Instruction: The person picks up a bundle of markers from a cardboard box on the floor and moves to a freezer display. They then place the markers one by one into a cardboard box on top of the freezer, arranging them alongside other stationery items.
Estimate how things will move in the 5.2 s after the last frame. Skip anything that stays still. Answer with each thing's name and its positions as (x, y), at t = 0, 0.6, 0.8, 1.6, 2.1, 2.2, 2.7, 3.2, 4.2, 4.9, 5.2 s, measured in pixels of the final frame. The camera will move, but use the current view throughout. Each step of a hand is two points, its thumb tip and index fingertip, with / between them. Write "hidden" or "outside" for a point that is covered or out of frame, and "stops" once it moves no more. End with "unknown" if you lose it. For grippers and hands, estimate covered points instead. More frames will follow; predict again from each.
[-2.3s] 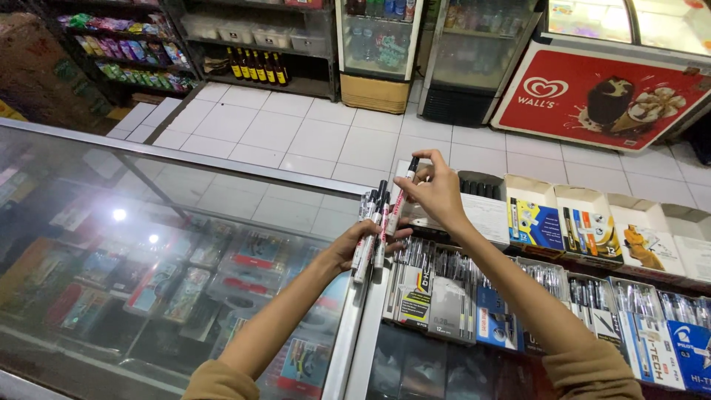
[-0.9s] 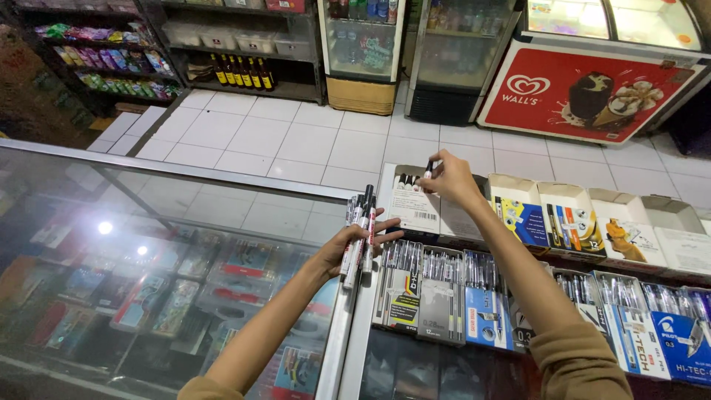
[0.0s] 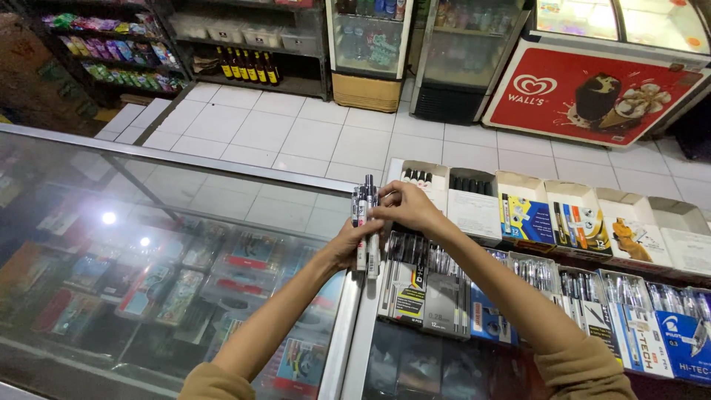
bundle of markers and pens: (367, 226) (368, 225) (365, 226) (363, 229) (364, 227) (365, 225) (368, 231) (366, 230) (361, 224) (411, 317) (407, 339)
white marker with black cap: hidden (393, 197) (414, 166) (437, 174) hidden hidden hidden hidden hidden hidden hidden
gray marker with black cap: hidden hidden hidden hidden hidden hidden (409, 179) (470, 158) (451, 176) hidden hidden
left hand: (380, 225)/(379, 223) (388, 224)/(386, 216) (381, 227)/(385, 202) (376, 232)/(385, 204) (377, 233)/(387, 202) (374, 237)/(384, 212) (381, 233)/(386, 216) (379, 230)/(389, 204) (363, 227)/(385, 197) (416, 330)/(440, 313) (420, 353)/(436, 331)
right hand: (370, 214)/(378, 197) (395, 182)/(398, 148) (420, 150)/(432, 117) (436, 179)/(438, 159) (398, 186)/(396, 175) (378, 194)/(384, 174) (417, 164)/(434, 143) (467, 146)/(482, 123) (441, 177)/(438, 164) (428, 262)/(429, 263) (449, 252)/(444, 247)

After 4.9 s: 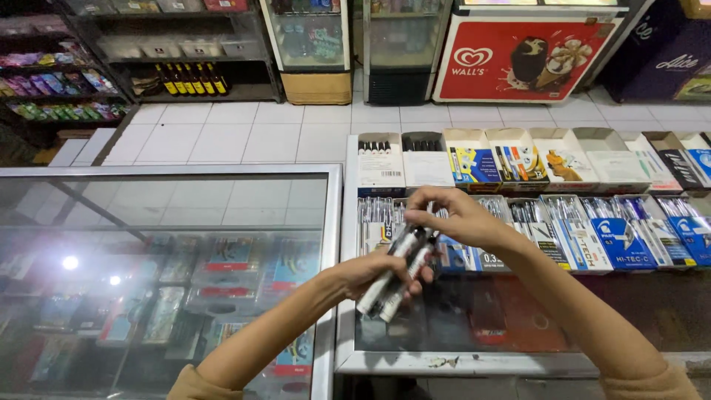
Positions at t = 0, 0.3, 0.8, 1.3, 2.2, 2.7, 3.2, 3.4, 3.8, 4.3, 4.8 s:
bundle of markers and pens: (398, 270) (398, 289) (333, 272) (339, 276) (336, 275) (350, 296) (368, 326) (407, 329) (452, 288) (478, 295) (482, 296)
clear pen: hidden (409, 236) (396, 162) (387, 185) hidden hidden hidden hidden hidden hidden hidden
clear pen: hidden hidden hidden hidden hidden hidden (375, 276) (416, 269) (493, 159) (462, 188) hidden
left hand: (405, 279)/(423, 261) (411, 298)/(422, 277) (347, 276)/(359, 244) (350, 283)/(365, 250) (347, 282)/(363, 244) (365, 306)/(378, 285) (370, 343)/(399, 314) (420, 337)/(427, 323) (468, 292)/(473, 261) (510, 288)/(493, 273) (514, 291)/(497, 275)
right hand: (405, 219)/(407, 220) (421, 204)/(417, 201) (395, 153)/(412, 125) (382, 172)/(387, 150) (382, 209)/(373, 195) (354, 261)/(349, 253) (393, 249)/(387, 247) (424, 266)/(420, 220) (491, 154)/(502, 125) (461, 190)/(459, 163) (467, 203)/(454, 194)

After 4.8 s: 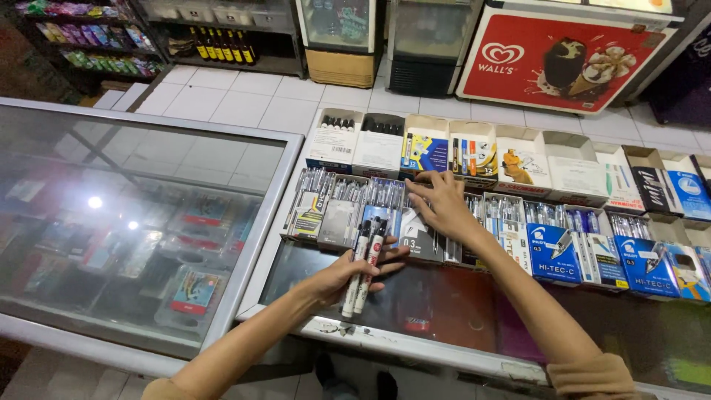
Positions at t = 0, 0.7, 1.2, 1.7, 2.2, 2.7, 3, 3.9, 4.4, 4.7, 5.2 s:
bundle of markers and pens: (363, 268) (366, 276) (363, 276) (352, 279) (302, 249) (293, 243) (290, 247) (311, 265) (366, 257) stops
clear pen: hidden (382, 244) (381, 230) (390, 163) (371, 183) hidden hidden hidden hidden hidden hidden
clear pen: hidden hidden hidden hidden hidden hidden (313, 217) (441, 154) (447, 165) (452, 163) (444, 194)
left hand: (391, 267)/(386, 252) (381, 280)/(392, 266) (379, 275)/(388, 267) (369, 281)/(378, 275) (321, 243)/(331, 232) (299, 238)/(327, 214) (304, 245)/(325, 228) (328, 263)/(352, 245) (385, 253)/(411, 233) (380, 256)/(408, 233) (380, 253)/(409, 231)
right hand: (412, 194)/(403, 184) (397, 215)/(393, 206) (388, 228)/(390, 194) (395, 152)/(415, 123) (366, 184)/(371, 162) (359, 191)/(356, 183) (323, 215)/(322, 197) (445, 147)/(476, 114) (443, 158)/(460, 133) (448, 158)/(460, 131) (436, 190)/(444, 181)

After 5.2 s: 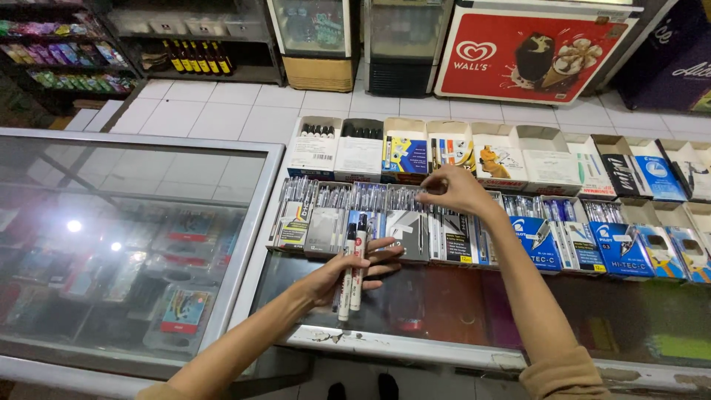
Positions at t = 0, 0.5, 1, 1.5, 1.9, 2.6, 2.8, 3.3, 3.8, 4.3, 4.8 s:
clear pen: hidden hidden (381, 222) (410, 167) (397, 185) hidden hidden hidden hidden hidden hidden
clear pen: hidden hidden hidden hidden hidden hidden hidden (404, 188) (432, 168) (419, 188) hidden
right hand: (417, 197)/(424, 187) (380, 237)/(380, 226) (381, 209)/(380, 204) (407, 156)/(416, 130) (394, 183)/(399, 162) (389, 206)/(385, 193) (368, 252)/(362, 211) (411, 176)/(433, 145) (431, 158)/(439, 131) (417, 187)/(420, 166) (428, 202)/(425, 189)

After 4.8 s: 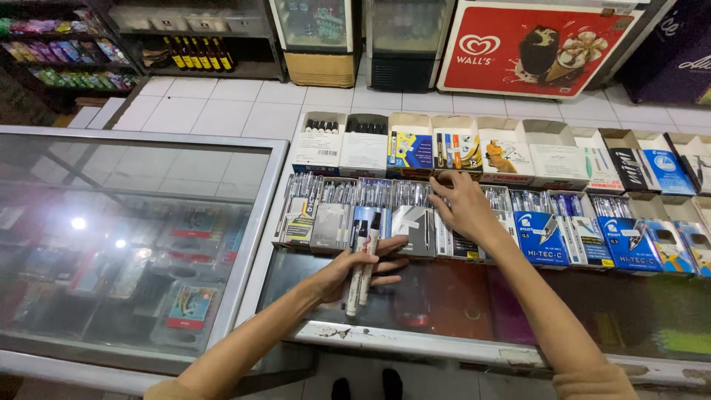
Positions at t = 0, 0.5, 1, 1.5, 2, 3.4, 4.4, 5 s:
bundle of markers and pens: (362, 268) (368, 273) (370, 279) (369, 277) (397, 260) hidden hidden hidden
clear pen: hidden hidden (384, 225) (454, 176) (439, 200) hidden hidden hidden
white marker with black cap: hidden hidden hidden hidden hidden (439, 215) (611, 131) (618, 98)
white marker with red label: hidden hidden hidden hidden hidden (393, 268) (388, 265) (397, 254)
left hand: (374, 262)/(401, 240) (380, 268)/(396, 262) (390, 286)/(395, 279) (386, 266)/(405, 249) (414, 251)/(432, 232) (412, 250)/(438, 245) (376, 237)/(406, 225) (386, 222)/(403, 212)
right hand: (432, 196)/(429, 183) (366, 266)/(362, 224) (385, 217)/(398, 179) (452, 176)/(463, 146) (442, 206)/(440, 188) (438, 207)/(447, 158) (609, 126)/(680, 101) (610, 94)/(672, 55)

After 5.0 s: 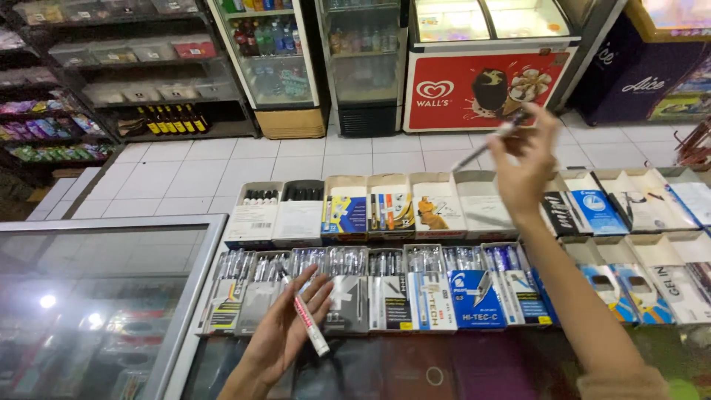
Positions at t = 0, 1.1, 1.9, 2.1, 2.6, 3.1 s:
white marker with black cap: (490, 141) hidden (424, 179) stops
white marker with red label: (306, 316) (395, 219) (433, 194) (440, 189) (463, 161) (453, 181)
left hand: (289, 283)/(315, 267) (400, 203)/(397, 198) (432, 214)/(438, 206) (435, 218)/(438, 208) (463, 229)/(466, 215) (462, 231)/(464, 221)
right hand: (491, 136)/(526, 100) (401, 192)/(397, 186) (439, 186)/(437, 145) (444, 181)/(446, 140) (461, 160)/(470, 129) (460, 189)/(450, 169)

